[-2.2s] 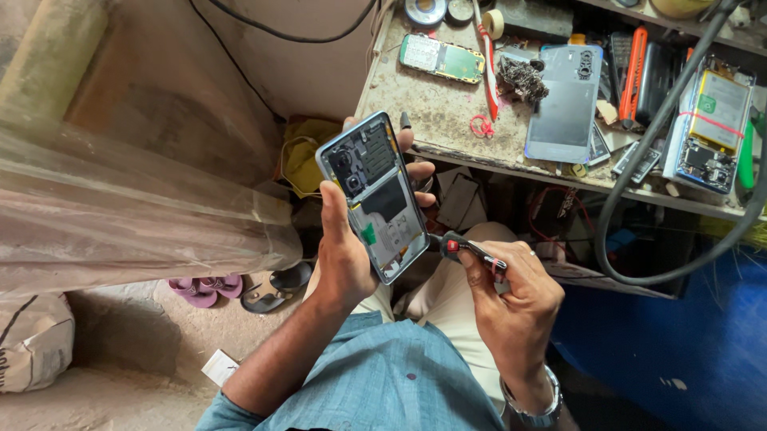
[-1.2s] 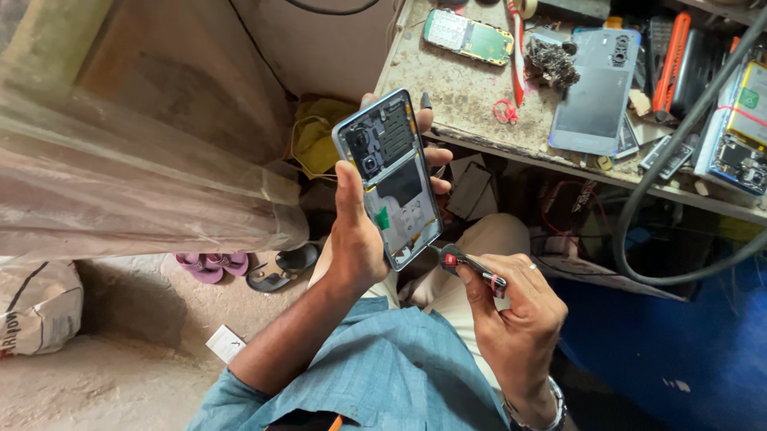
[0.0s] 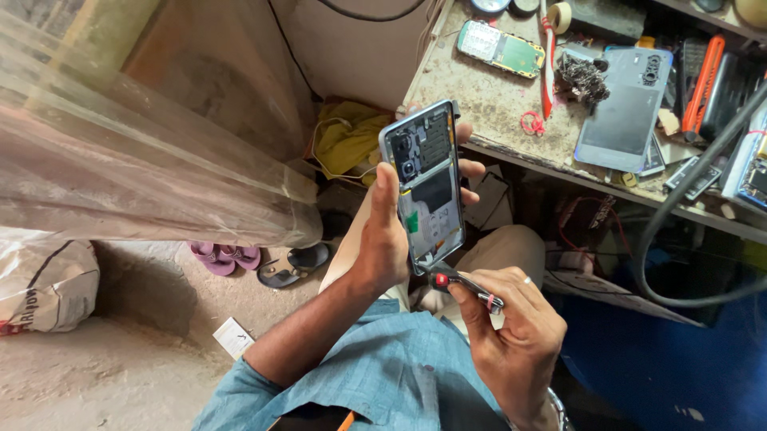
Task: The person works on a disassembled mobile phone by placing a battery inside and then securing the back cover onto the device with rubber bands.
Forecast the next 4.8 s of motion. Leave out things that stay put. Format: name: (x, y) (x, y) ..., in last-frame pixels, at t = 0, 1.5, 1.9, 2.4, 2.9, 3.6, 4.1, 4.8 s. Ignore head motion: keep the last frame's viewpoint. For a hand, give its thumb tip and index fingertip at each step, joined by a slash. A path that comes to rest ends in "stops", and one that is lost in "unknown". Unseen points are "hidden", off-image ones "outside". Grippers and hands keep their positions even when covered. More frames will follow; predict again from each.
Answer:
smartphone body: (424, 188) (453, 229) (457, 236) (459, 237) (448, 243) (454, 271) stops
black and red glue tube: (463, 285) (485, 234) (500, 220) (498, 223) (550, 218) (528, 189) (514, 205) (526, 200)
left hand: (373, 167)/(436, 114) (403, 190)/(492, 173) (417, 197)/(491, 182) (416, 197)/(474, 172) (401, 186)/(485, 189) (418, 199)/(508, 227) (414, 208)/(494, 239) (414, 201)/(498, 231)
right hand: (448, 287)/(464, 278) (476, 235)/(493, 221) (486, 218)/(505, 210) (487, 221)/(505, 213) (535, 225)/(540, 213) (519, 200)/(524, 183) (502, 210)/(516, 192) (517, 204)/(529, 189)

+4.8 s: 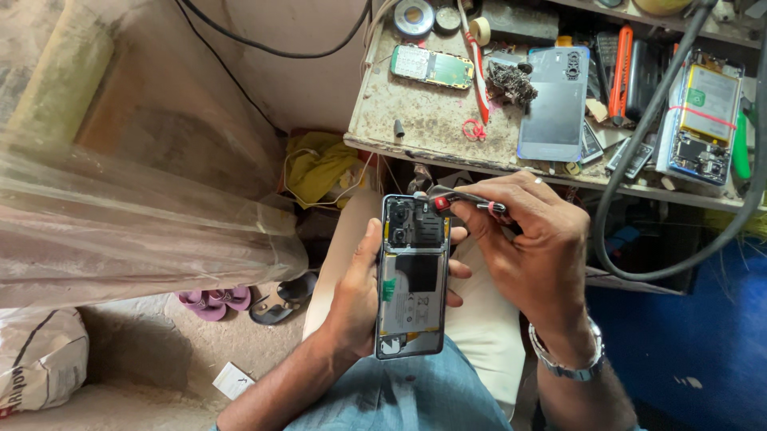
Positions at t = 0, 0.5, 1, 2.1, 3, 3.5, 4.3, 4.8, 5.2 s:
smartphone body: (412, 275) (408, 273) (405, 273) (398, 253) (381, 246) (379, 245) (375, 246) (374, 246) (341, 227)
black and red glue tube: (465, 201) (486, 197) (514, 197) (509, 227) (477, 278) (476, 286) (476, 292) (516, 292) (540, 252)
left hand: (367, 217)/(454, 232) (361, 216)/(451, 228) (356, 213)/(442, 220) (344, 203)/(416, 190) (324, 205)/(391, 181) (323, 205)/(389, 180) (318, 206)/(387, 180) (315, 203)/(385, 180) (303, 193)/(349, 167)
right hand: (458, 206)/(465, 190) (476, 202)/(486, 186) (503, 200)/(516, 190) (499, 239)/(511, 211) (468, 283)/(478, 259) (467, 292)/(476, 269) (467, 297)/(477, 272) (510, 300)/(519, 276) (544, 277)/(540, 230)

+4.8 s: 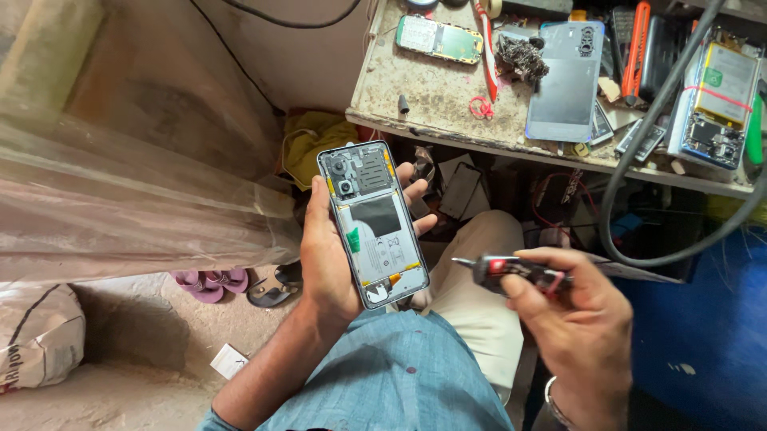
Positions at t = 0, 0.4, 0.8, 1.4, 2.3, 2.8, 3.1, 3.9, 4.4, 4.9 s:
smartphone body: (373, 224) (339, 203) (293, 135) (322, 110) (405, 90) (401, 102) stops
black and red glue tube: (518, 273) (545, 232) (495, 159) (442, 89) (555, 105) (549, 119) (531, 137) (461, 246) (436, 257) (427, 261)
small dark glue cap: (403, 104) (403, 104) (403, 104) hidden hidden hidden hidden (460, 201) (505, 223) (478, 239)
left hand: (312, 178)/(385, 156) (299, 167)/(347, 142) (271, 108)/(288, 82) (277, 80)/(308, 62) (391, 115)/(316, 68) (389, 149)/(323, 96) (373, 155)/(323, 107) (464, 267)/(458, 255) (431, 278)/(445, 241) (425, 279)/(440, 242)
right hand: (511, 282)/(521, 257) (547, 258)/(543, 211) (488, 173)/(482, 157) (432, 102)/(459, 57) (523, 109)/(564, 73) (514, 121)/(553, 83) (495, 144)/(515, 105) (466, 203)/(500, 131) (522, 223)/(511, 205) (494, 240)/(480, 230)

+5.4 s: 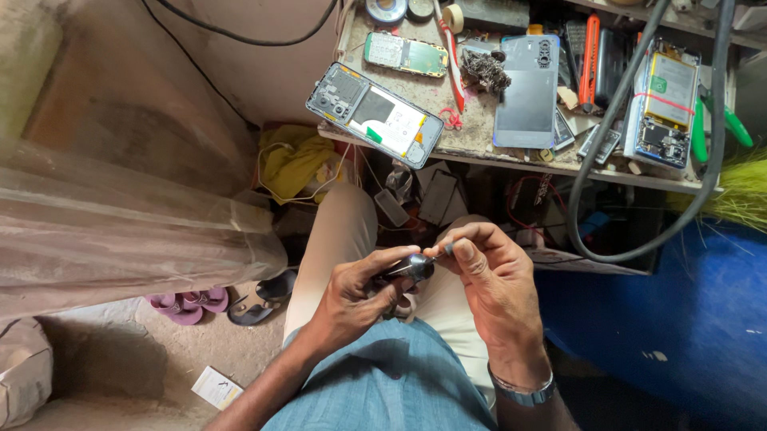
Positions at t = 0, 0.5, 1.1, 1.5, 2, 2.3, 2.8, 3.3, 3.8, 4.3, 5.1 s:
black and red glue tube: (405, 271) (405, 271) (397, 273) (409, 265) (556, 166) (573, 103) (572, 97) stops
small dark glue cap: (449, 249) (450, 249) (442, 256) (432, 257) hidden hidden hidden hidden hidden hidden hidden
blue phone back cover: (527, 92) (527, 92) (527, 92) (527, 92) (527, 92) (527, 92) (560, 76) (388, 178) (387, 167) (382, 118) (379, 112)
left hand: (405, 286)/(417, 251) (402, 288)/(416, 250) (384, 288)/(396, 247) (405, 281)/(419, 242) (428, 254)/(403, 185) (389, 258)/(379, 211) (320, 220)/(308, 185) (361, 180)/(373, 173) (359, 175)/(378, 175) (307, 115)/(320, 111) (319, 106)/(334, 103)
right hand: (465, 247)/(452, 238) (466, 246)/(453, 239) (438, 258)/(445, 250) (436, 262)/(438, 253) (562, 161)/(569, 146) (583, 90)/(618, 77) (590, 109)/(608, 93) (446, 223)/(447, 216) (419, 223)/(435, 163) (415, 167)/(419, 114) (416, 165)/(421, 114)

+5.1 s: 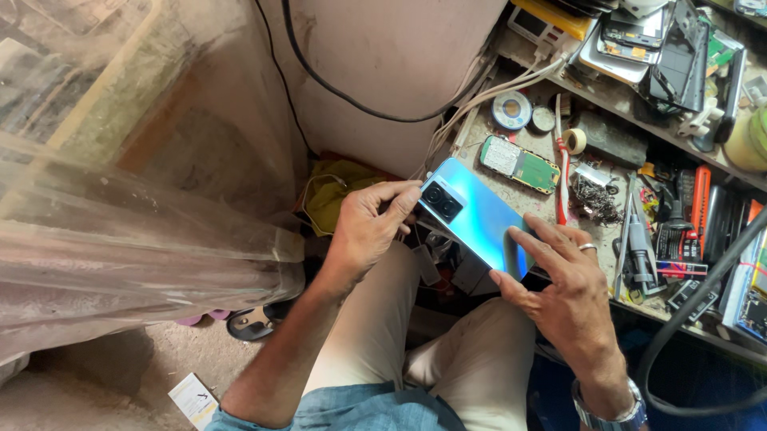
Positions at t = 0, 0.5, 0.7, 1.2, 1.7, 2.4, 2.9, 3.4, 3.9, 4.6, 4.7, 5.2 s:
smartphone body: hidden hidden hidden (475, 221) (497, 244) (470, 346) (468, 352) (463, 362) (463, 398) outside outside (482, 430)
blue phone back cover: (477, 219) (479, 220) (480, 222) (478, 220) (506, 247) (477, 352) (474, 361) (469, 377) (471, 412) outside outside outside
left hand: (416, 192)/(426, 187) (420, 192)/(426, 187) (421, 194)/(426, 190) (438, 192)/(435, 188) (425, 211)/(429, 199) (418, 313)/(422, 309) (417, 326)/(424, 319) (429, 352)/(431, 337) (439, 380)/(441, 373) (473, 430)/(464, 422) (472, 424)/(461, 417) (477, 409)/(471, 389)
right hand: (494, 277)/(516, 230) (494, 279)/(514, 233) (496, 279)/(514, 235) (494, 278)/(512, 233) (520, 311)/(570, 247) (517, 360)/(499, 335) (508, 375)/(490, 355) (506, 371)/(486, 359) (507, 403)/(491, 374) (487, 396)/(474, 382) (490, 391)/(476, 376) (493, 401)/(480, 374)

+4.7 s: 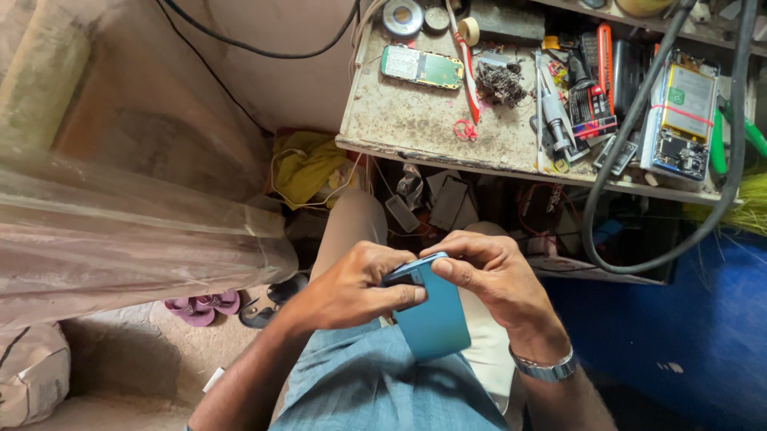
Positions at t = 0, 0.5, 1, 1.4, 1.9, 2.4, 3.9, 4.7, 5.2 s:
smartphone body: (428, 306) (424, 289) (434, 287) (413, 284) (422, 316) (323, 261) (387, 260) (384, 263) (384, 266)
blue phone back cover: (429, 309) (424, 292) (434, 291) (414, 287) (427, 316) hidden hidden hidden hidden
bunch of red rubber bands: (465, 129) (465, 129) (465, 129) (465, 129) (465, 129) (467, 126) (404, 232) (403, 238) (399, 247)
left hand: (422, 293)/(418, 295) (423, 278)/(419, 267) (421, 308)/(428, 281) (414, 284)/(408, 267) (402, 289)/(422, 277) (313, 235)/(311, 213) (397, 236)/(400, 226) (392, 235)/(398, 225) (394, 245)/(396, 233)
right hand: (439, 266)/(427, 260) (444, 274)/(432, 259) (443, 296)/(435, 277) (436, 291)/(414, 276) (417, 305)/(398, 307) (471, 131)/(474, 120) (423, 229)/(415, 227) (430, 225)/(424, 221) (403, 242)/(405, 228)

